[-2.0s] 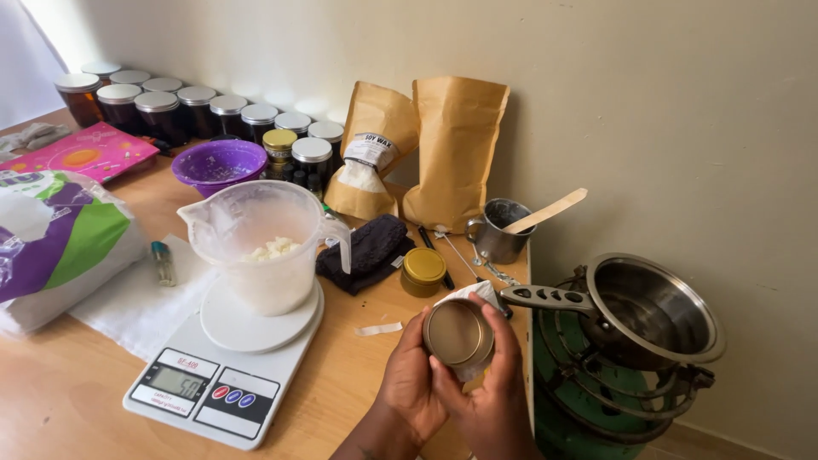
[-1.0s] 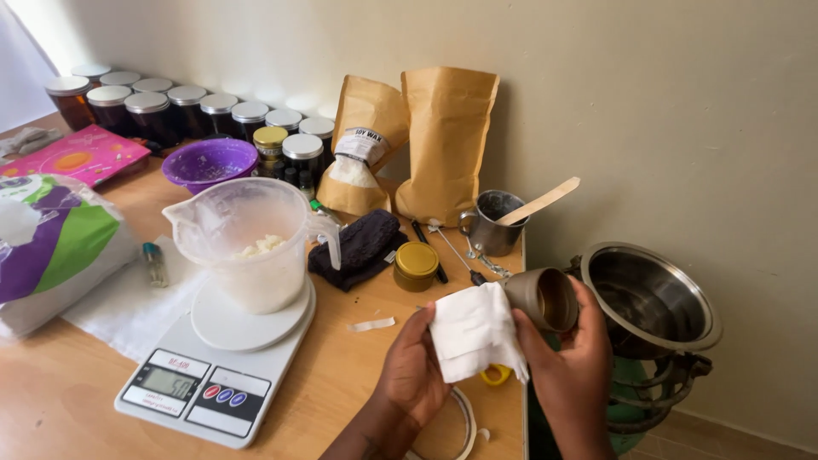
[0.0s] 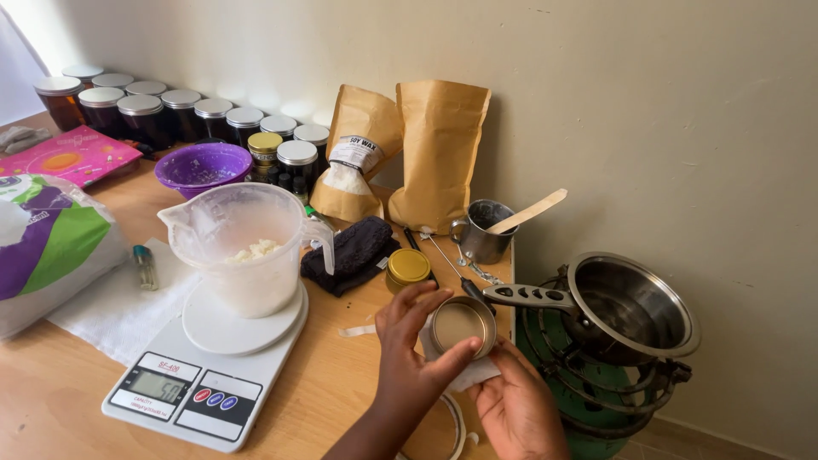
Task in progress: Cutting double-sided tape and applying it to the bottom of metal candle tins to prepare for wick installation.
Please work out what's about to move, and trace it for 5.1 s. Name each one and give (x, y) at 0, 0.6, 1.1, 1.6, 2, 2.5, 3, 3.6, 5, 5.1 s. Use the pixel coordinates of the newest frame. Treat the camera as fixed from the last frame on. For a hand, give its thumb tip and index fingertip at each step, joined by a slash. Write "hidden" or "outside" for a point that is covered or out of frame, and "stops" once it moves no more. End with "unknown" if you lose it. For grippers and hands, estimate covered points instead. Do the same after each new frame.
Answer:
open bronze metal candle tin: (460, 330) (437, 311) (453, 341) (469, 372) (437, 347) (443, 346) (449, 345) (452, 364) (437, 337) (440, 339)
white paper tissue: (474, 373) (435, 337) (465, 345) (490, 336) (453, 350) (476, 345) (489, 358) (463, 332) (463, 355) (448, 355)
left hand: (478, 344)/(454, 296) (423, 302)/(429, 298) (462, 327)/(469, 344) (460, 326)/(476, 346) (421, 310)/(455, 326) (467, 326)/(482, 349) (430, 307)/(459, 322) (448, 320)/(444, 350) (418, 301)/(444, 311) (419, 302)/(440, 311)
right hand: (487, 346)/(480, 330) (435, 416)/(416, 359) (460, 364)/(475, 315) (500, 330)/(486, 330) (459, 368)/(463, 317) (472, 348)/(467, 305) (477, 345)/(483, 335) (459, 357)/(459, 336) (461, 359)/(463, 331) (460, 371)/(449, 340)

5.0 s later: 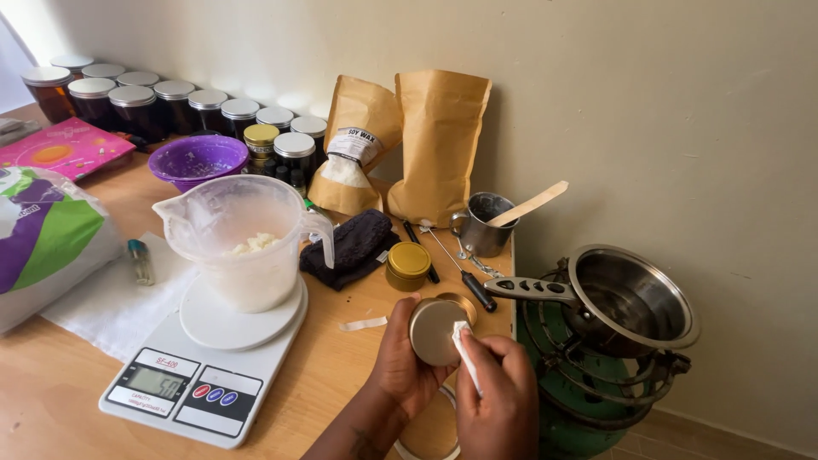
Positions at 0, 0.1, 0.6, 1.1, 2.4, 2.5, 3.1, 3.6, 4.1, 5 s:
open bronze metal candle tin: (438, 332) (441, 334) (450, 342) (473, 338) (418, 317) (424, 321) (437, 337) (434, 339) (429, 344) (475, 322)
white paper tissue: (465, 350) (450, 350) (456, 341) (466, 366) (501, 400) (584, 388) (629, 379) (620, 383) (616, 385) (601, 350)
left hand: (418, 295)/(445, 305) (420, 296)/(440, 306) (433, 300)/(447, 311) (450, 306)/(445, 341) (400, 285)/(451, 294) (404, 287)/(457, 298) (419, 292)/(478, 313) (420, 294)/(474, 317) (419, 295)/(470, 324) (483, 348)/(468, 293)
right hand: (463, 354)/(465, 326) (462, 366)/(450, 335) (470, 365)/(460, 330) (457, 366)/(445, 339) (506, 396)/(497, 348) (586, 383)/(589, 328) (636, 357)/(619, 310) (615, 360)/(604, 313) (614, 361)/(598, 316) (609, 354)/(624, 310)

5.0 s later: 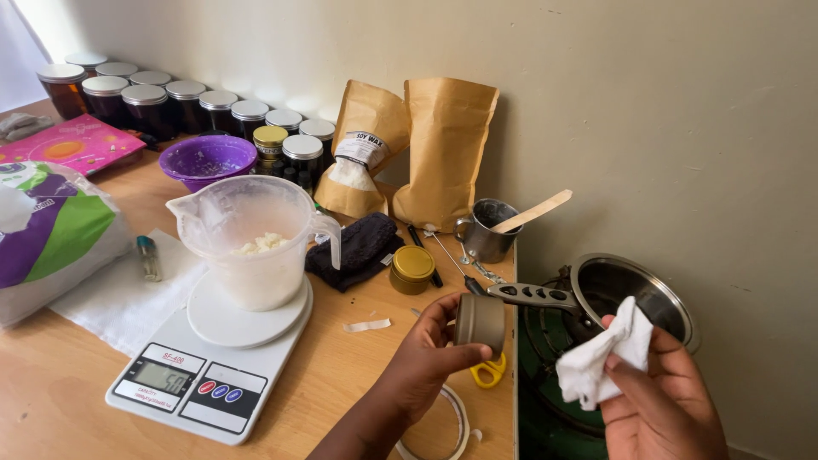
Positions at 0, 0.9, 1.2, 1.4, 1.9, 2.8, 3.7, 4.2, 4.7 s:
open bronze metal candle tin: (479, 326) (487, 365) (503, 383) (473, 346) (515, 376) (499, 350) (420, 289) (474, 337) (502, 336)
white paper tissue: (605, 356) (504, 345) (516, 338) (491, 346) (523, 331) (521, 355) (429, 346) (430, 340) (431, 332)
left hand: (488, 352)/(473, 297) (487, 407)/(489, 337) (502, 404)/(505, 347) (485, 354)/(475, 321) (494, 402)/(494, 322) (493, 385)/(488, 314) (370, 281)/(425, 276) (448, 343)/(459, 296) (422, 355)/(421, 337)
right hand: (612, 361)/(628, 317) (521, 359)/(503, 309) (543, 345)/(503, 314) (492, 374)/(504, 317) (537, 344)/(508, 330) (527, 333)/(505, 323) (462, 359)/(460, 328) (460, 364)/(500, 304) (546, 330)/(477, 327)

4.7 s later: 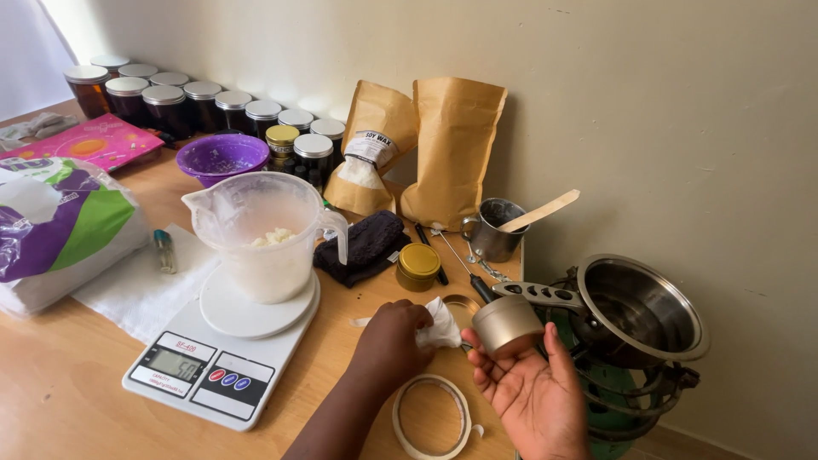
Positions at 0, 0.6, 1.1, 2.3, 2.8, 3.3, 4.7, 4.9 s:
open bronze metal candle tin: (507, 327) (493, 332) (438, 327) (409, 407) stops
white paper tissue: (438, 325) (361, 300) stops
roll of white double-sided tape: (431, 417) (431, 417) (431, 417) (464, 418) (486, 360) (435, 296) stops
yellow-handled scissors: (430, 310) (430, 310) (430, 310) (430, 310) (430, 310) (483, 364) (481, 353) (493, 331)
left hand: (430, 350)/(429, 333) (410, 303)/(404, 271) (415, 347)/(425, 319) (465, 330)/(457, 280) (491, 416)/(505, 327) (456, 321)/(416, 252) (458, 325)/(424, 255) (445, 330)/(419, 246)
right hand: (553, 327)/(485, 323) (520, 333)/(494, 337) (456, 386)/(471, 359) (492, 406)/(491, 397) (528, 349)/(513, 337) (494, 361)/(479, 338) (492, 364)/(477, 351) (502, 365)/(477, 332)

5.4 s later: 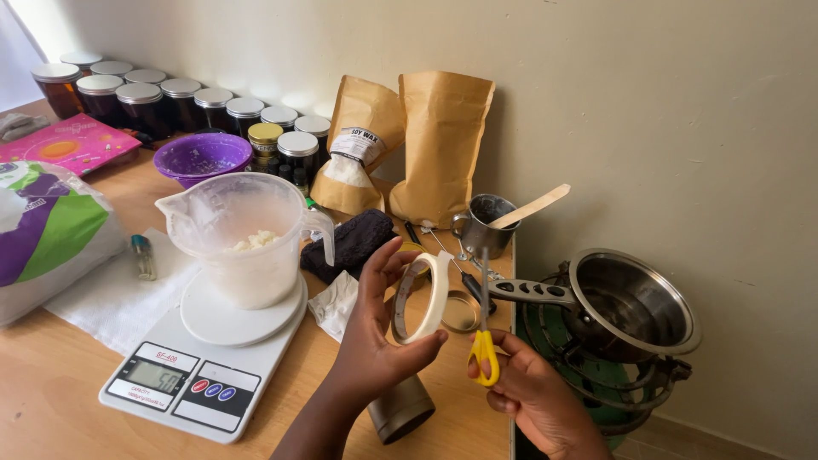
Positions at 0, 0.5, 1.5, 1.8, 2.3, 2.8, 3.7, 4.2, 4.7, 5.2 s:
roll of white double-sided tape: (419, 299) (425, 315) (445, 343) (441, 331) (431, 327) (433, 332) (430, 327) stops
yellow-handled scissors: (484, 332) (508, 345) (549, 353) (568, 329) (510, 370) (495, 366) stops
left hand: (442, 332)/(403, 242) (413, 356)/(448, 278) (460, 372)/(479, 321) (455, 358)/(472, 309) (449, 348)/(462, 300) (453, 353)/(470, 307) (451, 349)/(465, 302) (449, 347)/(463, 301) stops
right hand: (488, 358)/(474, 342) (504, 404)/(509, 331) (491, 355)/(531, 329) (533, 361)/(536, 320) (509, 438)/(494, 374) (485, 421)/(482, 366) (491, 417)/(482, 372) (511, 403)/(483, 372) (506, 401)/(483, 372) (501, 400)/(484, 368)

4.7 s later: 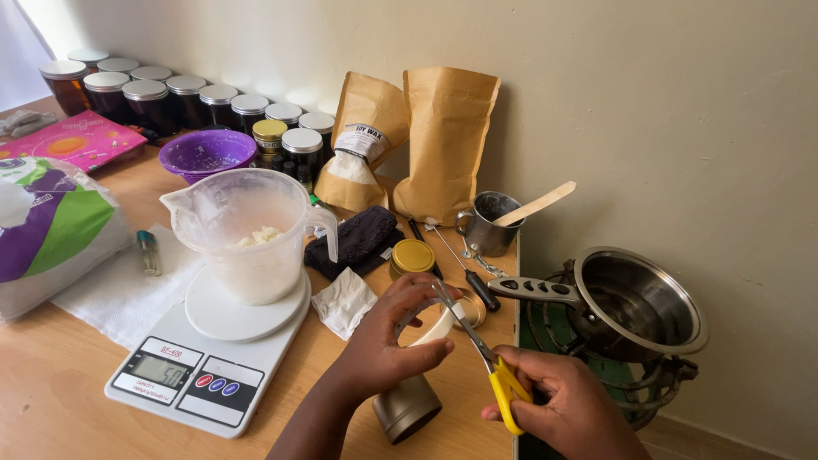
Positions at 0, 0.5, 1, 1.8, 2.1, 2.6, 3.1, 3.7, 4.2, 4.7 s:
roll of white double-sided tape: (427, 322) (426, 323) (425, 322) (423, 321) (412, 307) (407, 303) (423, 319) (445, 344) (447, 344) (438, 337)
yellow-handled scissors: (493, 362) (493, 362) (494, 362) (497, 359) (497, 360) (469, 372) (448, 372) (446, 366) stops
left hand: (449, 344)/(461, 299) (445, 345)/(461, 299) (446, 345)/(460, 301) (445, 345)/(455, 299) (439, 324)/(441, 274) (433, 311)/(432, 271) (448, 338)/(452, 282) (463, 378)/(479, 321) (467, 370)/(481, 318) (451, 365)/(469, 315)
right hand: (508, 399)/(485, 370) (503, 398)/(486, 366) (500, 394)/(490, 380) (500, 395)/(491, 364) (483, 404)/(487, 365) (459, 404)/(473, 402) (458, 355)/(463, 377) (477, 352)/(477, 340) (483, 347)/(480, 355) (487, 361)/(486, 363)

